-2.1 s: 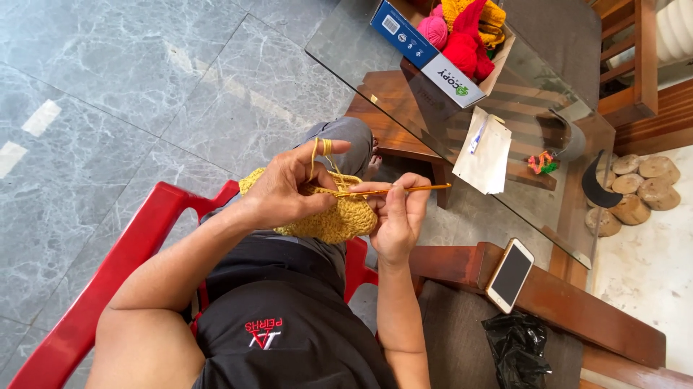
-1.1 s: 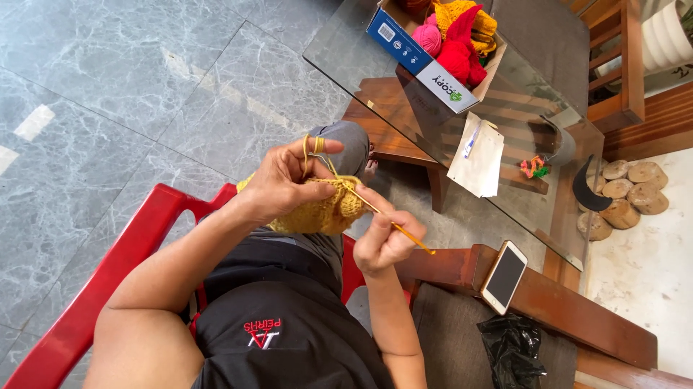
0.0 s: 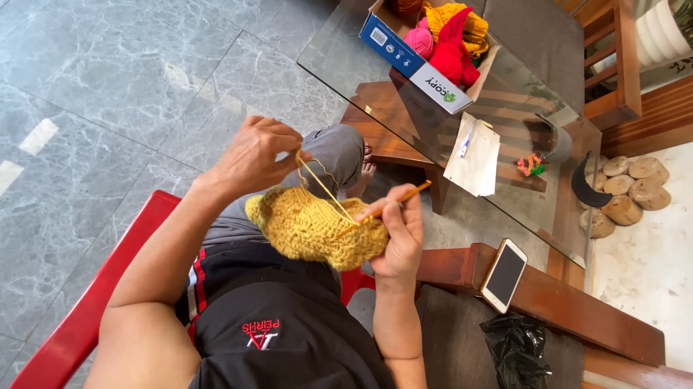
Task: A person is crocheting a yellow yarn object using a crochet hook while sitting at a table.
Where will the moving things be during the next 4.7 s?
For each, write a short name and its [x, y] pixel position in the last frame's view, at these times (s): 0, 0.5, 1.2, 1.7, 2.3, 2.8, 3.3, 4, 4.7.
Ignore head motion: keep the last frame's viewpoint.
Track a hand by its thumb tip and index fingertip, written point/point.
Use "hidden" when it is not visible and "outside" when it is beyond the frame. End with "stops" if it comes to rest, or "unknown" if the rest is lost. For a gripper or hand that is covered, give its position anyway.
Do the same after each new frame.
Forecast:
orange metal crochet hook: [384, 209] [388, 208] [365, 222] [404, 232] [363, 212] [397, 231] [385, 240] [406, 250] [413, 216]
left hand: [307, 160]/[291, 162] [326, 167]/[324, 98] [356, 209]/[318, 113] [345, 213]/[327, 112] [359, 209]/[331, 125] [333, 206]/[347, 136] [347, 217]/[345, 130] [335, 209]/[356, 145] [351, 216]/[353, 147]
right hand: [391, 203]/[395, 199] [393, 204]/[395, 203] [353, 217]/[359, 223] [407, 232]/[409, 231] [355, 210]/[362, 214] [402, 234]/[402, 230] [374, 234]/[368, 227] [408, 252]/[410, 248] [417, 218]/[419, 215]

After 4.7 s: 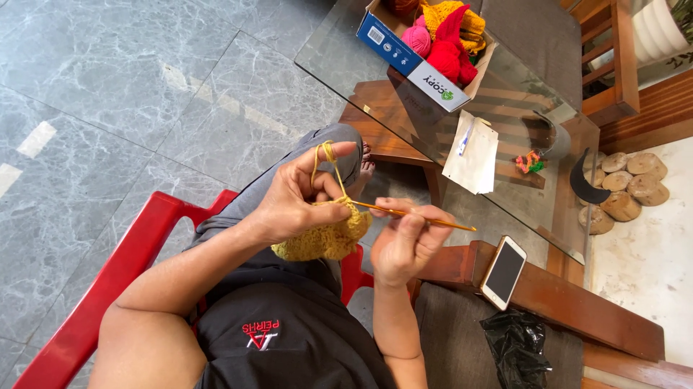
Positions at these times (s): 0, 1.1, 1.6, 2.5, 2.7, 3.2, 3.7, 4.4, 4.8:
orange metal crochet hook: [413, 215] [420, 215] [416, 213] [392, 198] [391, 207] [392, 198] [402, 190] [405, 211] [406, 217]
left hand: [351, 215]/[352, 146] [355, 214]/[363, 159] [352, 216]/[365, 166] [352, 212]/[354, 149] [352, 210]/[354, 147] [362, 211]/[368, 188] [356, 196]/[351, 189] [348, 188]/[346, 187] [349, 192]/[347, 189]
right hand: [417, 217]/[419, 214] [426, 216]/[429, 213] [422, 213]/[425, 210] [399, 203]/[397, 199] [395, 208]/[394, 206] [402, 200]/[399, 198] [414, 190]/[408, 185] [407, 211]/[401, 207] [407, 217]/[402, 211]

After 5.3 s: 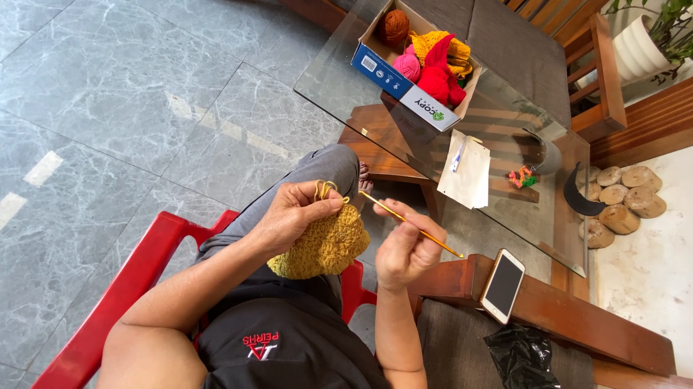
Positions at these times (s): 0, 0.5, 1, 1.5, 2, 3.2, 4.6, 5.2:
yellow crocheted piece: [322, 243] [322, 242] [319, 240] [324, 248] [275, 222] [307, 241] [306, 245] [306, 248]
orange metal crochet hook: [412, 225] [397, 225] [370, 210] [367, 216] [370, 218] [383, 225] [375, 242] [369, 225]
left hand: [345, 205]/[343, 204] [345, 204]/[343, 201] [340, 208]/[321, 142] [338, 227]/[310, 135] [351, 218]/[353, 162] [321, 216]/[325, 149] [336, 223]/[330, 151] [350, 226]/[335, 147]
right hand: [413, 226]/[408, 220] [396, 223]/[391, 221] [365, 209]/[361, 202] [374, 226]/[372, 215] [360, 210]/[357, 202] [393, 229]/[384, 223] [373, 242]/[371, 237] [368, 229]/[371, 227]

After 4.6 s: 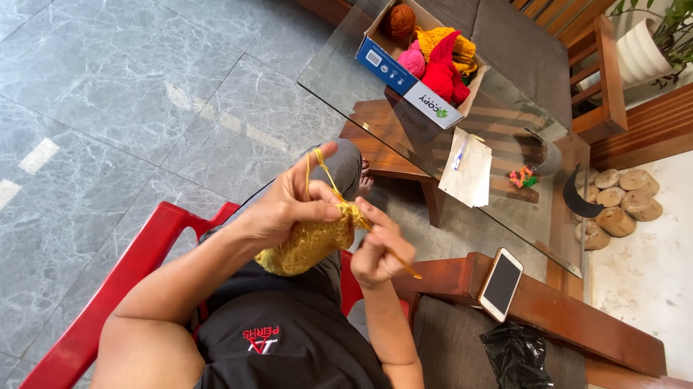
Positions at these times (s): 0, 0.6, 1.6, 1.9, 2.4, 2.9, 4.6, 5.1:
yellow crocheted piece: [310, 239] [310, 242] [316, 242] [312, 243] [305, 247] [307, 250] [395, 287] [426, 282]
orange metal crochet hook: [379, 238] [373, 220] [389, 233] [361, 222] [392, 243] [395, 243] [487, 268] [530, 281]
left hand: [341, 217]/[336, 145] [355, 221]/[341, 141] [349, 219]/[347, 149] [352, 222]/[345, 147] [322, 225]/[357, 170] [335, 236]/[363, 178] unknown
right hand: [378, 238]/[375, 233] [373, 224]/[375, 222] [390, 230]/[387, 231] [355, 230]/[354, 228] [392, 245]/[391, 241] [392, 245]/[393, 241] [494, 264]/[485, 265] [540, 282]/[529, 276]

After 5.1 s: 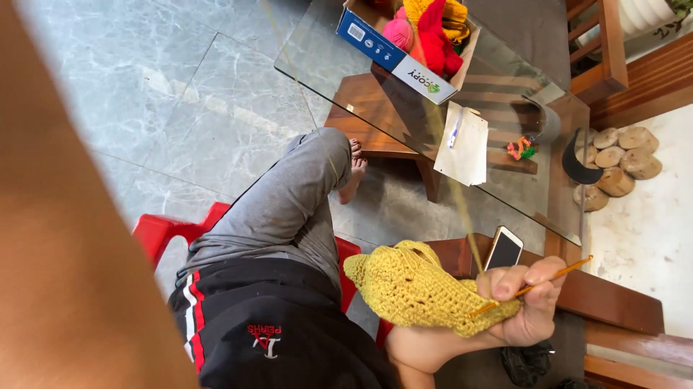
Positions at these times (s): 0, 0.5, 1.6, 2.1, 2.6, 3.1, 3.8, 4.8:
yellow crocheted piece: [422, 290] [353, 251] [355, 262] [351, 257] [333, 244] [333, 255] [321, 254] [320, 252]
orange metal crochet hook: [532, 286] [409, 204] [414, 218] [416, 213] [375, 232] [397, 213] [391, 241] [397, 218]
right hand: [542, 287]/[530, 281] [418, 198]/[416, 198] [421, 215]/[412, 217] [423, 212]/[414, 209] [369, 225]/[377, 235] [410, 212]/[407, 212] [390, 234]/[389, 243] [398, 218]/[397, 215]

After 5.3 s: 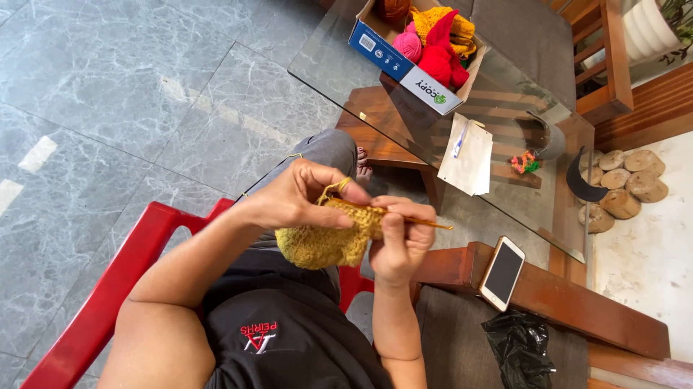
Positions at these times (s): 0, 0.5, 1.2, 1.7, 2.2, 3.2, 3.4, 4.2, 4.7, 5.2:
yellow crocheted piece: [327, 236] [342, 237] [342, 241] [335, 233] [333, 233] [356, 224] [357, 227] [351, 245] [327, 235] [333, 239]
orange metal crochet hook: [392, 214] [399, 220] [400, 225] [398, 227] [418, 232] [397, 255] [395, 256] [396, 243] [412, 261] [422, 233]
left hand: [356, 226]/[368, 196] [328, 200]/[335, 203] [360, 229]/[379, 155] [365, 211]/[371, 158] [358, 212]/[361, 177] [349, 182]/[381, 148] [366, 201]/[372, 123] [376, 222]/[386, 153] [352, 211]/[380, 143] [374, 223]/[382, 154]
right hand: [392, 214]/[394, 214] [408, 220]/[403, 221] [408, 232]/[408, 228] [399, 230]/[403, 227] [421, 236]/[424, 233] [391, 261]/[398, 256] [386, 257]/[394, 254] [390, 242]/[397, 240] [410, 263]/[415, 258] [423, 238]/[421, 233]

